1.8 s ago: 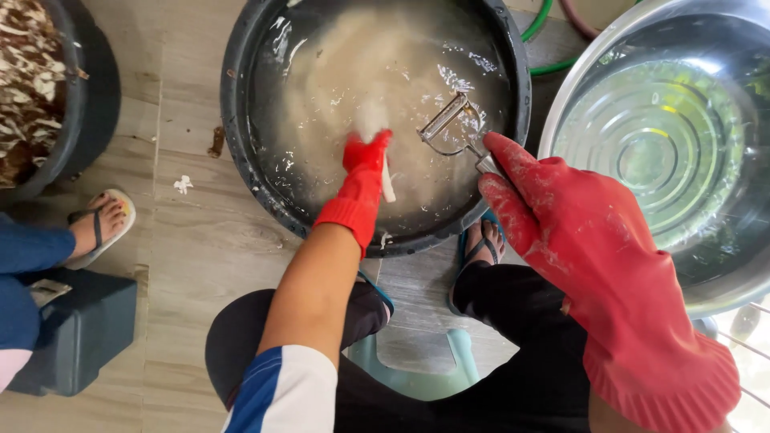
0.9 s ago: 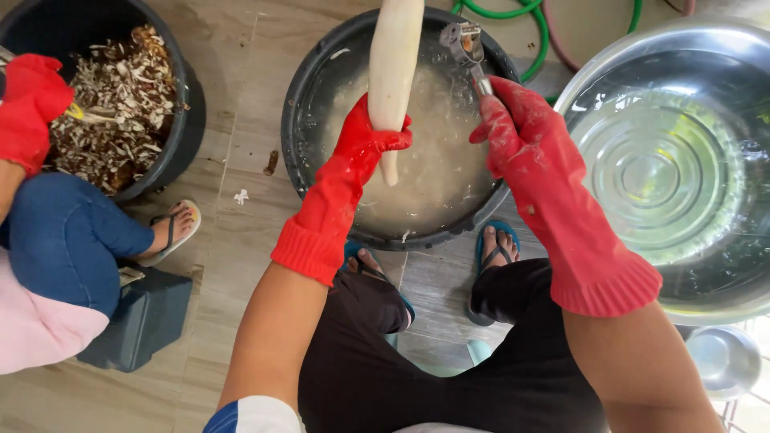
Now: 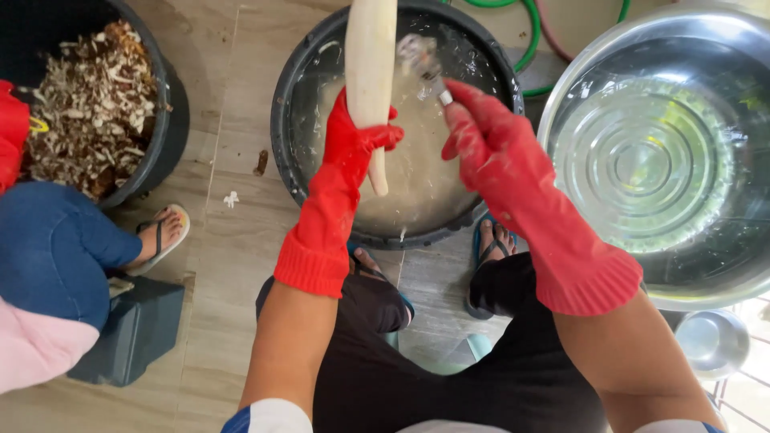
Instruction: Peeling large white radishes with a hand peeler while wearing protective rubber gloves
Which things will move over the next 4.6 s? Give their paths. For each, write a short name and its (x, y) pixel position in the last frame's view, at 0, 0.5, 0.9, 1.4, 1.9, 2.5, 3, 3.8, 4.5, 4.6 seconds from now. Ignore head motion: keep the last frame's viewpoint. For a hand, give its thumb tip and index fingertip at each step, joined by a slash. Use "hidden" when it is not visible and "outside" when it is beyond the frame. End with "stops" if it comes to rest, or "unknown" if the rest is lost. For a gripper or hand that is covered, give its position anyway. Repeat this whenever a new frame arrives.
metal Y-shaped peeler: (430, 72) (403, 115) (398, 131) (392, 135) (386, 133) (440, 62) (467, 33) (434, 65) (477, 35) (463, 57)
long straight tapered white radish: (371, 75) (360, 67) (374, 62) (374, 65) (360, 70) (342, 80) (395, 79) (392, 73) (410, 84) (405, 87)
left hand: (400, 135)/(379, 87) (390, 126)/(352, 73) (382, 119)/(350, 68) (386, 122)/(346, 64) (385, 118)/(342, 61) (375, 116)/(358, 66) (405, 135)/(396, 101) (398, 130)/(367, 73) (416, 147)/(407, 94) (409, 144)/(406, 95)
right hand: (454, 114)/(441, 87) (434, 144)/(423, 116) (423, 150)/(420, 123) (417, 151)/(416, 126) (409, 160)/(404, 132) (454, 112)/(439, 100) (487, 86)/(472, 66) (442, 117)/(445, 92) (483, 85)/(479, 59) (467, 107)/(468, 80)

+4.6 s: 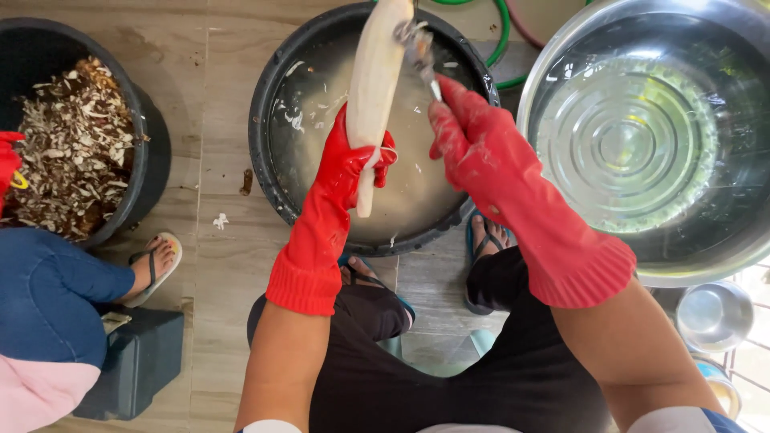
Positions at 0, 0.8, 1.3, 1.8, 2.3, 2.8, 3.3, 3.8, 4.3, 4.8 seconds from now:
metal Y-shaped peeler: (422, 60) (400, 71) (385, 108) (360, 163) (366, 154) (397, 142) (399, 79) (390, 111) (390, 115) (385, 154)
long straight tapered white radish: (373, 94) (351, 86) (298, 77) (241, 86) (232, 97) (220, 98) (322, 104) (347, 118) (351, 124) (308, 115)
left hand: (383, 150)/(376, 101) (366, 145)/(343, 80) (336, 115)/(312, 70) (266, 78)/(240, 73) (260, 81)/(229, 80) (249, 114)/(215, 63) (345, 128)/(317, 84) (352, 138)/(349, 93) (354, 137)/(355, 102) (333, 135)/(319, 89)
right hand: (432, 110)/(433, 82) (411, 128)/(408, 101) (412, 146)/(403, 119) (396, 175)/(397, 154) (398, 189)/(388, 150) (424, 155)/(427, 151) (434, 118)/(418, 99) (425, 147)/(412, 109) (423, 153)/(411, 116) (426, 152)/(421, 139)

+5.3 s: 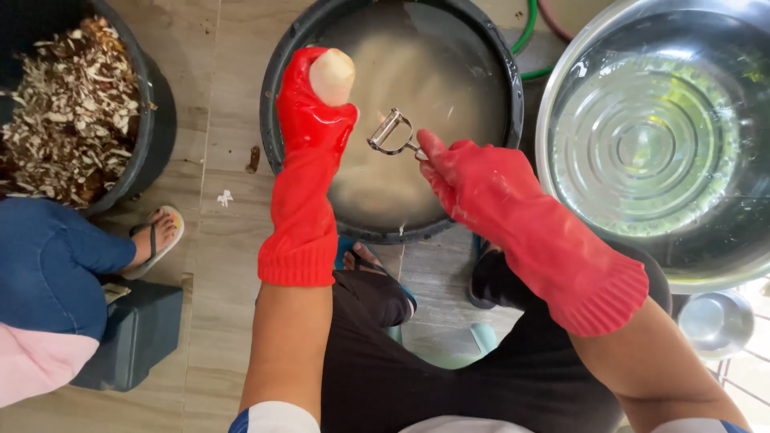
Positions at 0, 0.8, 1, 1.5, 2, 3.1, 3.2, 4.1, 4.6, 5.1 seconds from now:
metal Y-shaped peeler: (401, 141) (407, 82) (399, 111) (404, 84) (399, 91) (405, 84) (411, 79) (403, 75) (498, 26) (471, 42)
long straight tapered white radish: (332, 78) (362, 95) (345, 78) (360, 91) (372, 103) (554, 146) (557, 157) (710, 155) stops
left hand: (351, 105)/(342, 60) (375, 111)/(374, 66) (369, 111)/(364, 60) (372, 117)/(372, 71) (385, 109)/(361, 55) (524, 122)/(526, 117) (531, 131)/(532, 123) (380, 161)/(363, 152) (389, 163)/(365, 150) (432, 191)/(410, 188)
right hand: (428, 153)/(425, 115) (445, 124)/(435, 84) (436, 148)/(423, 109) (438, 126)/(421, 90) (429, 142)/(423, 95) (446, 142)/(449, 86) (438, 151)/(454, 88) (439, 136)/(448, 78) (517, 72)/(518, 30) (498, 86)/(497, 47)

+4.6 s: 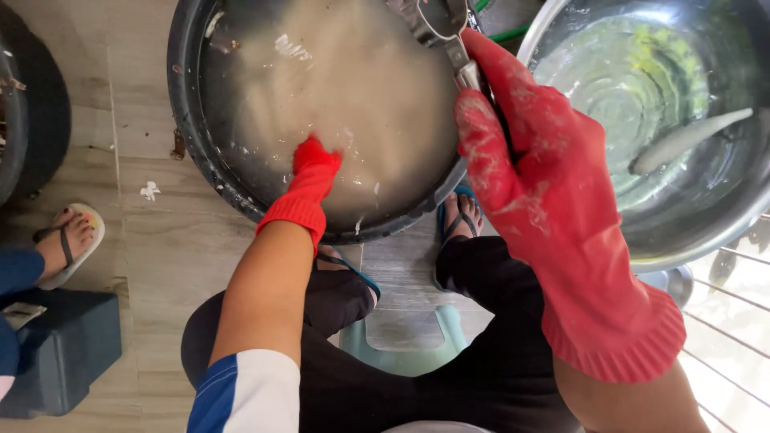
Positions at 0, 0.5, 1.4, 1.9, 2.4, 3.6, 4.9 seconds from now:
metal Y-shaped peeler: (446, 34) (412, 48) (427, 61) (346, 86) (322, 72) (306, 153) (332, 72)
curved white radish with brown spots: hidden hidden (337, 135) (305, 136) (282, 100) (259, 94) (301, 108)
left hand: (341, 147)/(313, 132) (390, 180)/(367, 176) (360, 144)/(340, 112) (253, 113)/(307, 78) (303, 44)/(303, 104) (214, 67)/(217, 16) (261, 84)/(276, 32)
right hand: (472, 103)/(474, 39) (449, 114)/(449, 55) (451, 122)/(441, 73) (384, 158)/(370, 95) (360, 155)/(348, 92) (356, 190)/(346, 129) (381, 134)/(374, 87)

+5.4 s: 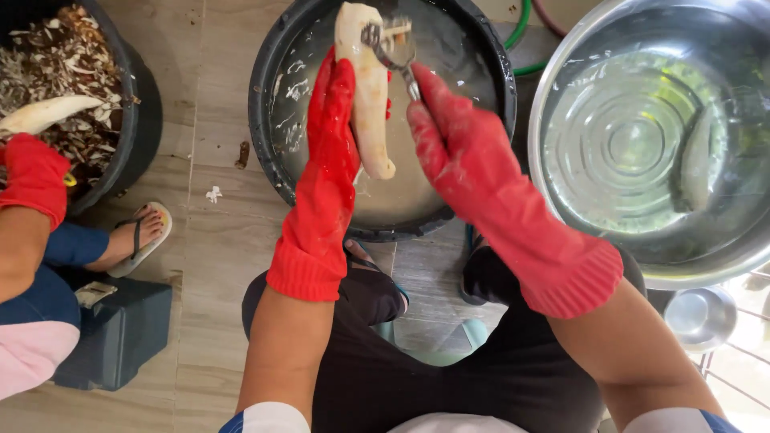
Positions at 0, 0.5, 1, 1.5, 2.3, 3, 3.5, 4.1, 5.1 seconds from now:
metal Y-shaped peeler: (398, 55) (415, 48) (410, 74) (385, 125) (418, 46) (433, 51) (445, 42) (451, 36) (433, 49)
curved white radish with brown spots: (368, 91) (372, 98) (356, 92) (335, 80) (376, 103) (391, 105) (389, 97) (406, 98) (401, 108)
left hand: (338, 61)/(356, 44) (383, 97)/(383, 84) (336, 66)/(335, 37) (319, 59)/(310, 29) (358, 83)/(361, 58) (392, 92)/(370, 46) (383, 82)/(365, 39) (407, 85)/(387, 39) (389, 78)/(385, 50)
right hand: (420, 119)/(419, 73) (431, 108)/(427, 71) (432, 127)/(425, 89) (425, 139)/(412, 123) (437, 100)/(428, 66) (454, 96)/(446, 67) (459, 97)/(450, 65) (468, 89)/(456, 55) (452, 100)/(447, 62)

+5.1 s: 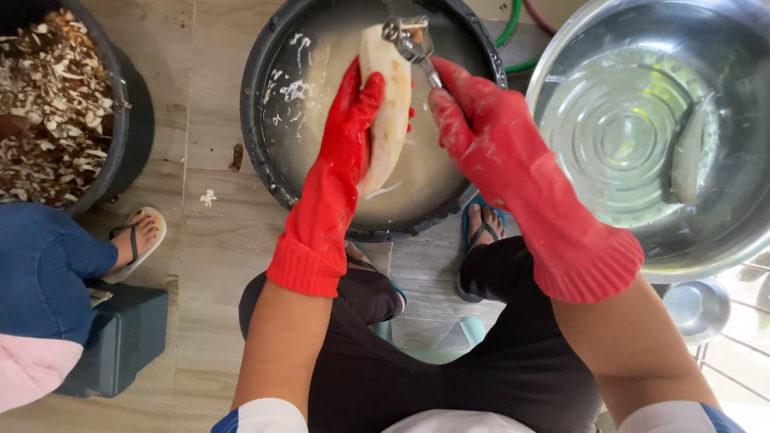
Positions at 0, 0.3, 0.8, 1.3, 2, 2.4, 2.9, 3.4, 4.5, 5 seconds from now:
metal Y-shaped peeler: (417, 49) (372, 148) (415, 49) (408, 50) (406, 56) (375, 94) (390, 74) (381, 110) (399, 56) (429, 130)
curved white radish with brown spots: (389, 108) (328, 83) (380, 105) (361, 98) (376, 103) (377, 160) (367, 116) (341, 99) (364, 105) (308, 93)
left hand: (375, 79)/(372, 50) (310, 51)/(317, 36) (367, 76)/(355, 37) (339, 69)/(329, 37) (364, 66)/(348, 24) (329, 63)/(340, 55) (328, 71)/(370, 68) (375, 160)/(366, 168) (349, 45)/(352, 32) (342, 176)/(301, 159)
right hand: (438, 100)/(432, 62) (409, 140)/(399, 135) (435, 100)/(429, 64) (417, 114)/(410, 76) (428, 110)/(424, 67) (395, 143)/(395, 98) (394, 120)/(407, 82) (427, 115)/(411, 96) (418, 112)/(413, 77) (435, 166)/(436, 169)

